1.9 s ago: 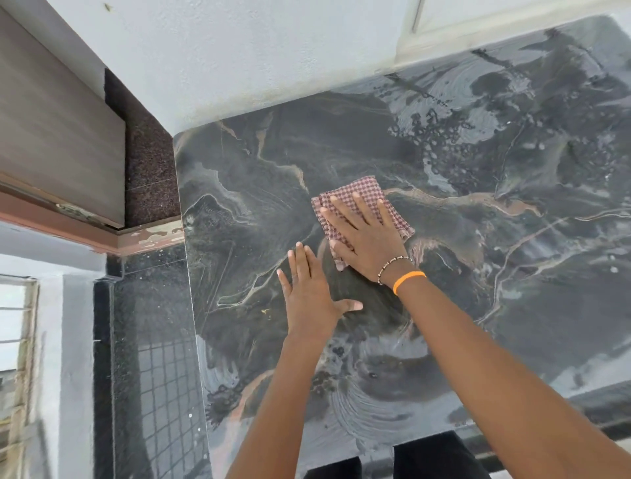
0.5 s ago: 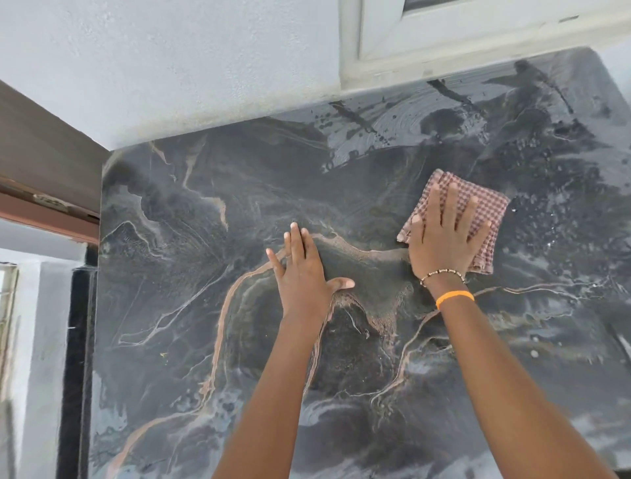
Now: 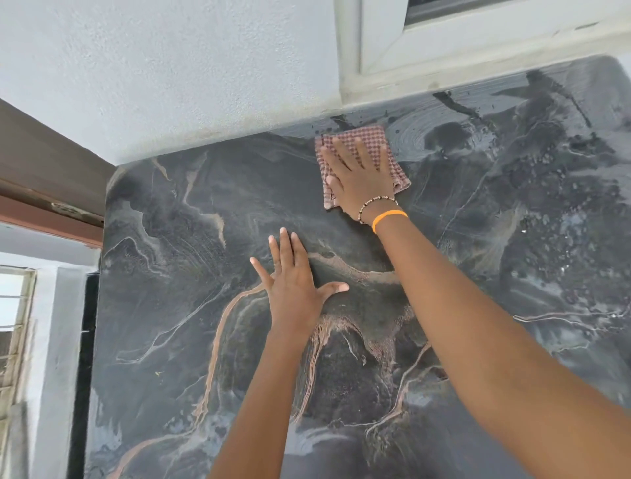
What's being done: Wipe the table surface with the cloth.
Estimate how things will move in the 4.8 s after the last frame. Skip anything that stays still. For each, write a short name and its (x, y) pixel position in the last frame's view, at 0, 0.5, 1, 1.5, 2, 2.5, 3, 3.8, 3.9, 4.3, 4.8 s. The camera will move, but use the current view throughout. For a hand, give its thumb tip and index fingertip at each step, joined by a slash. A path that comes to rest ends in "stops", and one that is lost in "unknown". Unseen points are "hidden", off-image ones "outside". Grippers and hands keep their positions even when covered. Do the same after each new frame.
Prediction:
red checkered cloth: (360, 166) (369, 192) (303, 157) (480, 148) (329, 185) (421, 221) (346, 281) (530, 344) (475, 344) (476, 289) outside
left hand: (347, 278)/(289, 230) (343, 270)/(288, 222) (343, 268)/(289, 219) (369, 275)/(315, 219) (350, 290)/(288, 243) (349, 347)/(282, 293) (321, 383)/(249, 331) (383, 402)/(334, 328) (382, 402)/(334, 328) (447, 373)/(391, 301) (550, 335)/(497, 261)
right hand: (332, 176)/(327, 146) (339, 209)/(334, 172) (277, 164)/(273, 134) (450, 143)/(465, 111) (302, 194)/(297, 160) (393, 232)/(387, 194) (310, 292)/(311, 252) (497, 341)/(518, 302) (443, 350)/(453, 301) (448, 314)/(438, 272) outside

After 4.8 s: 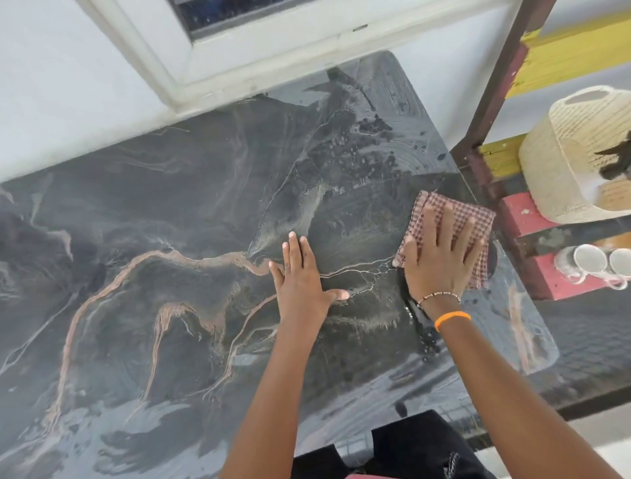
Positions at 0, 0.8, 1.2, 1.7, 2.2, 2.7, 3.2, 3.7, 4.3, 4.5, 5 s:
red checkered cloth: (447, 239) (450, 176) (322, 179) (417, 136) (268, 125) (374, 87) (367, 116) (287, 161) (398, 96) (393, 127) (241, 195)
left hand: (347, 284)/(299, 231) (341, 242)/(287, 203) (340, 241)/(286, 202) (326, 212)/(276, 174) (324, 213)/(274, 173) (325, 212)/(275, 172) (326, 210)/(274, 171) (335, 215)/(268, 200) (335, 222)/(271, 198) (332, 224)/(271, 196) (286, 287)/(225, 271)
right hand: (411, 241)/(427, 211) (423, 179)/(435, 153) (299, 202)/(292, 175) (390, 142)/(401, 114) (241, 140)/(232, 111) (346, 87)/(351, 55) (337, 117)/(345, 84) (269, 185)/(250, 156) (378, 93)/(392, 63) (363, 129)/(371, 94) (218, 220)/(202, 186)

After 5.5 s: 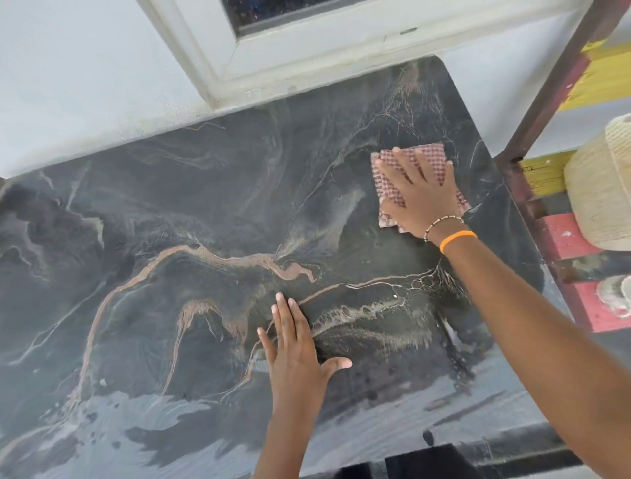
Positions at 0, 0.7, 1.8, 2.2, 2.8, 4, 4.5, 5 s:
red checkered cloth: (417, 186) (311, 262) (475, 336) (356, 371) (571, 362) (368, 418) (405, 371) (417, 366)
left hand: (351, 342)/(293, 315) (344, 395)/(273, 326) (369, 428)/(307, 355) outside/(302, 404) (365, 451)/(351, 395) outside/(265, 458) (311, 470)/(277, 423) (356, 453)/(338, 394)
right hand: (384, 199)/(380, 161) (281, 288)/(271, 246) (432, 335)/(447, 291) (330, 401)/(314, 356) (532, 369)/(534, 316) (412, 388)/(421, 413) (394, 351)/(343, 328) (496, 378)/(468, 390)

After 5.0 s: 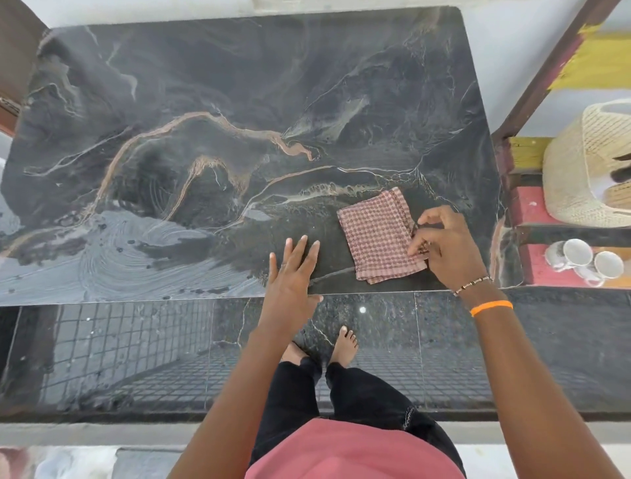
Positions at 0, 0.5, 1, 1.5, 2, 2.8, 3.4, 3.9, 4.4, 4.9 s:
red checkered cloth: (381, 235) (394, 207) (289, 208) (390, 176) (278, 229) (217, 267) (166, 180) (149, 245) (109, 147) (33, 190)
left hand: (317, 287)/(314, 234) (295, 291)/(252, 233) (300, 289)/(246, 235) (295, 290)/(243, 234) (197, 293)/(151, 240) (145, 296)/(87, 258) (136, 295)/(74, 259) (113, 303)/(35, 274) (54, 297)/outside (40, 301)/outside
right hand: (440, 249)/(416, 254) (362, 211)/(371, 181) (266, 233)/(257, 201) (361, 176)/(375, 148) (245, 226)/(268, 197) (183, 276)/(200, 242) (146, 198)/(136, 172) (121, 256)/(125, 224) (80, 151)/(86, 123) (12, 213)/outside

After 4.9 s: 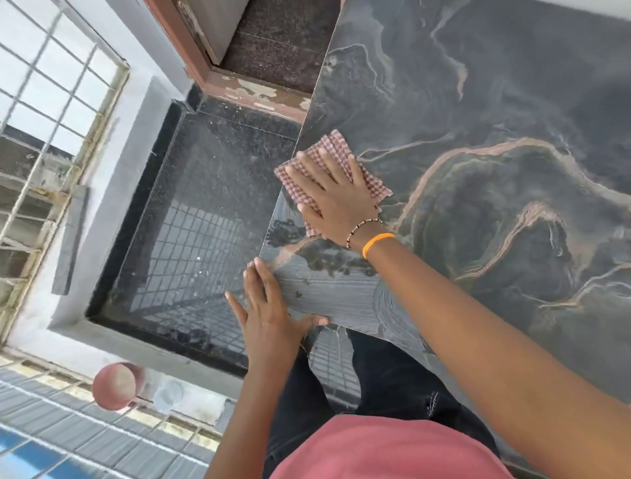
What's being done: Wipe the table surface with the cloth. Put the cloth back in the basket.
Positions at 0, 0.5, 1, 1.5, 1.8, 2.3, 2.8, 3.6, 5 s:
red checkered cloth: (330, 182) (453, 252) (294, 237) (482, 303) (390, 293) (292, 272) (485, 327) outside outside
left hand: (327, 319)/(259, 262) (276, 309)/(257, 258) (271, 324)/(253, 282) (256, 305)/(254, 268) (233, 309)/(252, 267) (254, 333)/(272, 310) (396, 371)/(404, 361) outside outside
right hand: (304, 202)/(294, 167) (412, 238)/(446, 212) (255, 258)/(255, 223) (446, 301)/(475, 268) (347, 293)/(382, 263) (265, 307)/(258, 269) (456, 349)/(472, 306) outside outside

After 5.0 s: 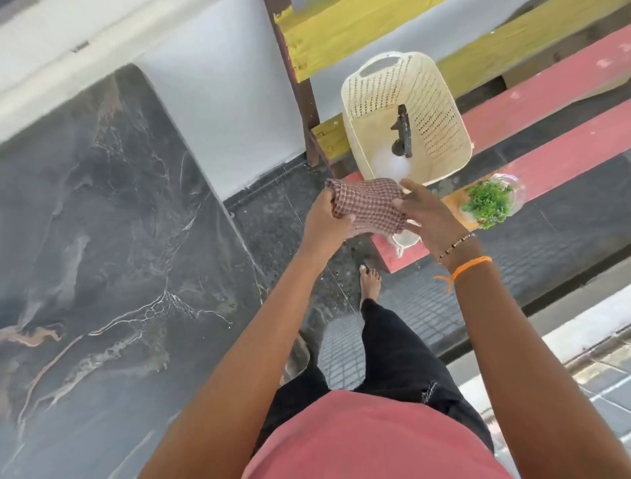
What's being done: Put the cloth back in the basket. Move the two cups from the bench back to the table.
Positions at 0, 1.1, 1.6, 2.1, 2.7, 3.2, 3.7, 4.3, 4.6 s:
red checkered cloth: (369, 205) (389, 108) (391, 126) (389, 129) (389, 129) (389, 129) hidden hidden hidden
white teacup: (402, 238) (402, 238) (402, 238) (402, 238) (399, 237) (268, 268) outside outside outside
white teacup: (436, 229) (436, 229) (436, 229) (436, 229) (430, 236) (313, 238) outside outside outside
left hand: (350, 217)/(344, 198) (377, 116)/(378, 105) (376, 126)/(388, 120) (390, 232)/(394, 227) (392, 248)/(403, 253) (271, 293)/(283, 307) outside outside outside
right hand: (390, 206)/(393, 184) (410, 97)/(404, 97) (425, 122)/(408, 114) (459, 206)/(447, 209) (435, 246)/(429, 250) (311, 267)/(313, 293) outside outside outside

